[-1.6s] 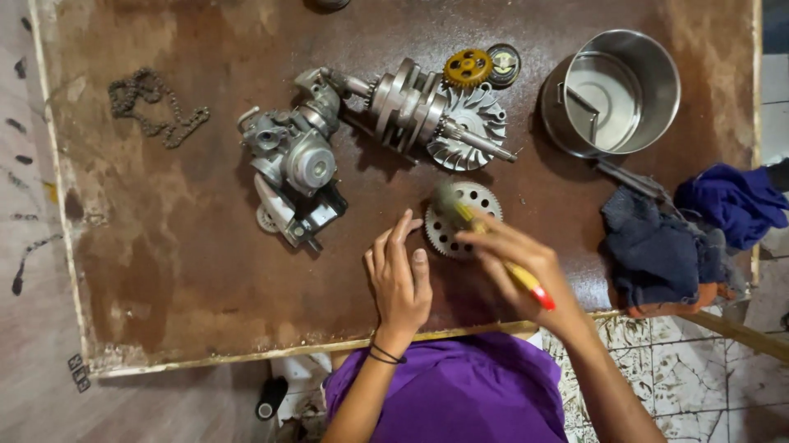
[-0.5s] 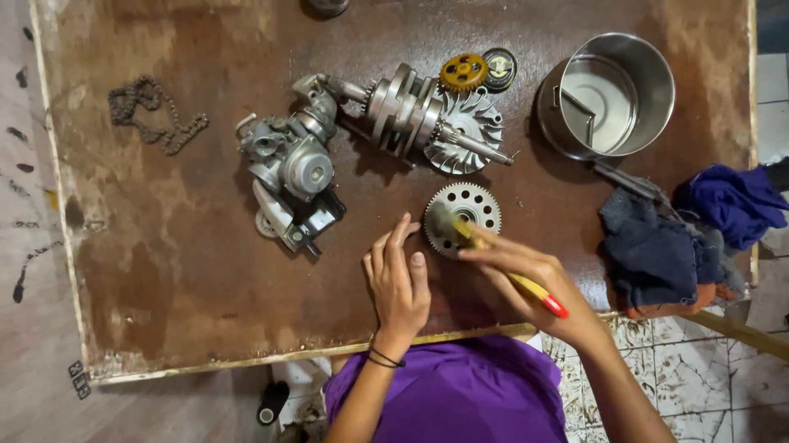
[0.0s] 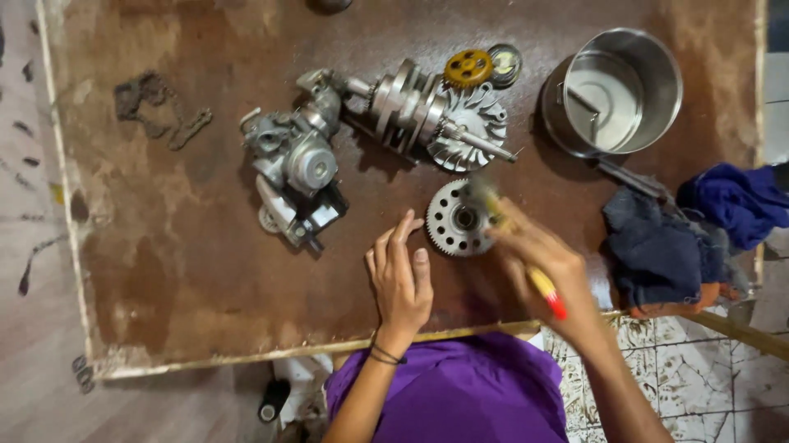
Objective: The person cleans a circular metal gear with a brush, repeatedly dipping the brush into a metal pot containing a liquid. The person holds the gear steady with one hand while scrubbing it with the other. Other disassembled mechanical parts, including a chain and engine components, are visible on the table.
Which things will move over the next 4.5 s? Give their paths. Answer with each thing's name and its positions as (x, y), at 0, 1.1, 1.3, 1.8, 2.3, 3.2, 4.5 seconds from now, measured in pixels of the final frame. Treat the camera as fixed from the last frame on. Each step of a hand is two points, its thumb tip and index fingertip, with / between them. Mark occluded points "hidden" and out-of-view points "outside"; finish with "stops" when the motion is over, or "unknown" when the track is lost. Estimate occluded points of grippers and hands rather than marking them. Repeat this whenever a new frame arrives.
yellow paintbrush with red tip: (518, 251) (661, 128) (576, 222) (513, 237) (491, 262) (481, 266) (480, 272)
left hand: (423, 249)/(410, 213) (350, 308)/(335, 277) (348, 308)/(336, 277) stops
right hand: (501, 258)/(486, 231) (644, 116)/(637, 93) (561, 222)/(548, 202) (502, 242)/(490, 220) (484, 268)/(465, 253) (474, 278)/(456, 258) (473, 281)/(452, 259)

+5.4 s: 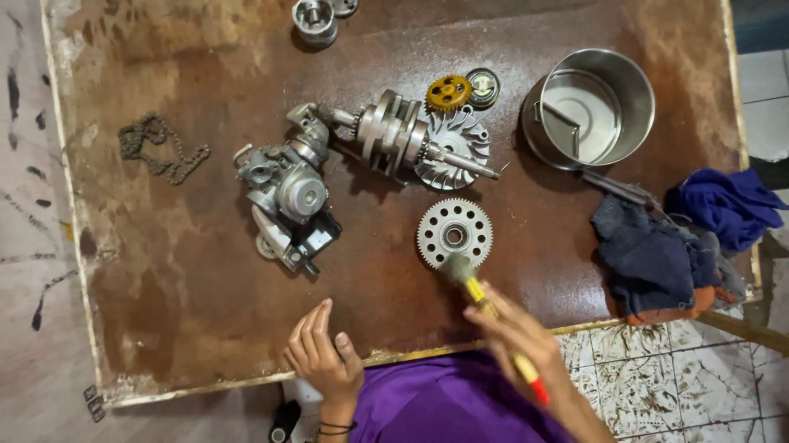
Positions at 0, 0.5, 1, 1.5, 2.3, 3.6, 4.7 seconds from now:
yellow paintbrush with red tip: (496, 327) (508, 326) (526, 305) (513, 305) (543, 273) (501, 247) (502, 227)
right hand: (487, 330)/(476, 312) (500, 324)/(487, 311) (515, 306)/(507, 287) (503, 304)/(493, 290) (533, 273)/(521, 253) (489, 250)/(477, 228) (494, 230)/(483, 214)

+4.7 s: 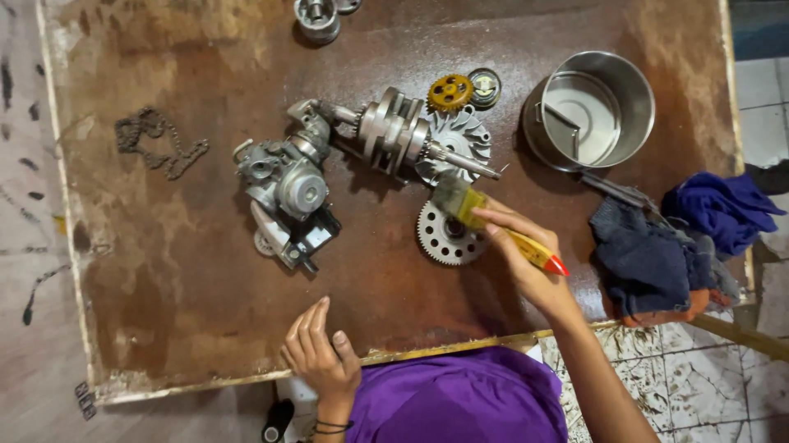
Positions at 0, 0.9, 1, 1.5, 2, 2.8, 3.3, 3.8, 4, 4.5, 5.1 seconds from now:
yellow paintbrush with red tip: (499, 225) (501, 233) (482, 260) (523, 230) (486, 255) (503, 243) (534, 266) (533, 287) (660, 173) (625, 126) (609, 213)
right hand: (491, 228)/(480, 212) (500, 231)/(485, 217) (478, 258)/(460, 251) (525, 229)/(511, 209) (486, 254)/(472, 239) (506, 241)/(494, 223) (532, 267)/(521, 246) (524, 291)/(506, 275) (651, 166)/(651, 138) (611, 126)/(609, 109) (551, 204)/(558, 183)

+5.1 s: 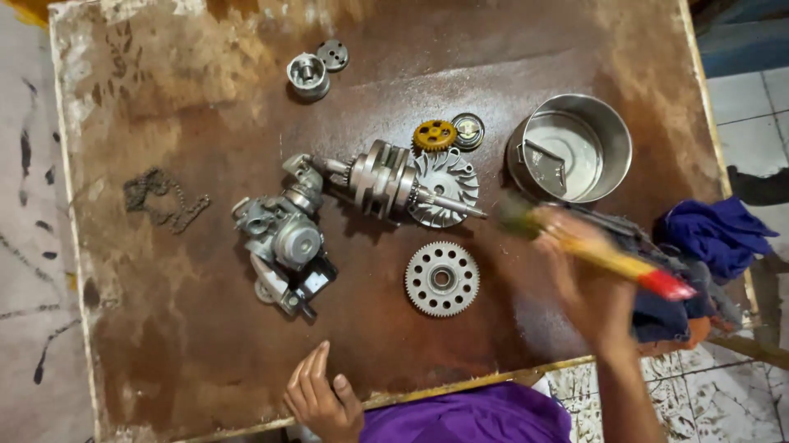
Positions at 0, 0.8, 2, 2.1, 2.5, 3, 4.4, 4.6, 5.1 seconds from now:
yellow paintbrush with red tip: (594, 251) (457, 317) (483, 307) (484, 311) (506, 291) (493, 301) (474, 318) (497, 292) (504, 295)
left hand: (334, 372)/(325, 345) (334, 375)/(324, 352) (382, 425)/(377, 410) (374, 417)/(367, 402) (417, 365)/(406, 355) (500, 401)/(505, 393) (349, 344)/(344, 333) (350, 343)/(340, 329) (464, 305)/(412, 255)
right hand: (539, 243)/(544, 223) (457, 318)/(427, 297) (468, 299)/(470, 265) (461, 311)/(455, 279) (483, 290)/(484, 258) (473, 297)/(473, 264) (461, 307)/(455, 278) (484, 281)/(485, 255) (475, 300)/(469, 272)

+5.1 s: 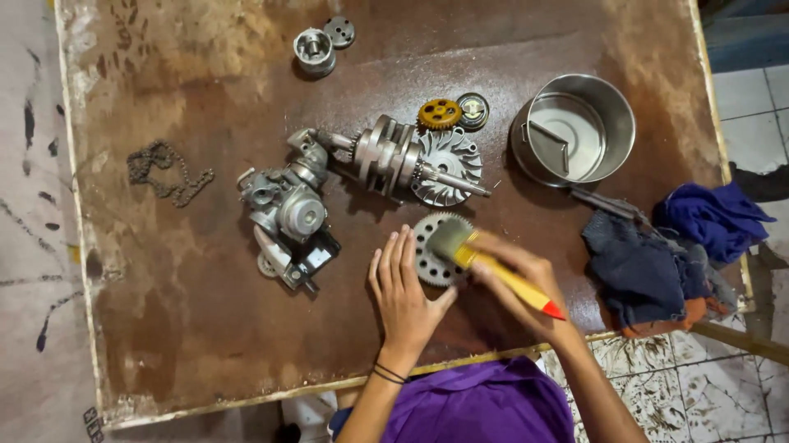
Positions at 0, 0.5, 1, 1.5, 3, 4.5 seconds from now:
yellow paintbrush with red tip: (498, 271) (470, 283) (485, 262) (471, 280) (500, 282) (520, 289)
right hand: (471, 275)/(465, 249) (454, 277)/(452, 250) (475, 246)/(477, 221) (445, 289)/(438, 264) (476, 282)/(475, 260) (498, 288)/(488, 271)

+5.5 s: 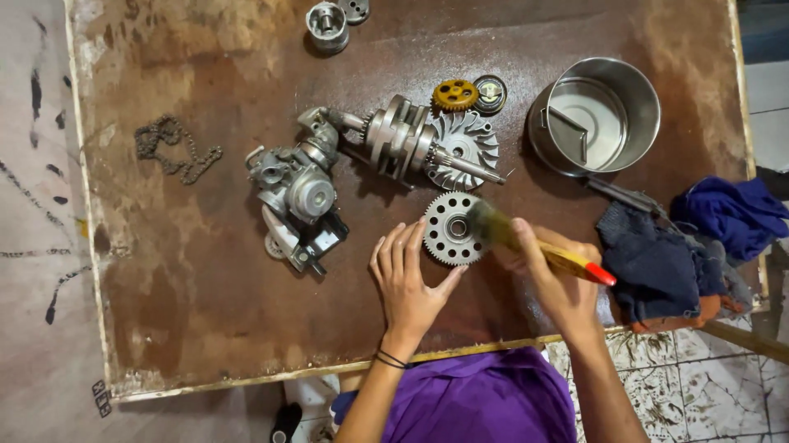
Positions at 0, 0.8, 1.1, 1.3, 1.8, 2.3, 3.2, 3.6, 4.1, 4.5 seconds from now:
yellow paintbrush with red tip: (542, 249) (649, 161) (645, 160) (637, 159) (631, 216) (520, 233) (513, 233) (496, 263) (486, 273) (489, 258)
silver gear with round holes: (459, 228) (457, 227) (451, 224) (449, 222) (447, 224) (440, 218) (449, 224) stops
left hand: (462, 268)/(421, 222) (455, 266)/(416, 220) (434, 260)/(402, 224) (419, 252)/(389, 224) (449, 262)/(402, 220) (419, 253)/(384, 223) (437, 264)/(407, 217) (460, 266)/(412, 217) stops
right hand: (511, 230)/(505, 231) (632, 153)/(642, 140) (624, 160)/(632, 143) (622, 157)/(630, 140) (619, 200)/(626, 184) (505, 228)/(505, 209) (493, 238)/(489, 220) (486, 263)/(485, 252) (478, 281)/(471, 270) (476, 277)/(466, 267)

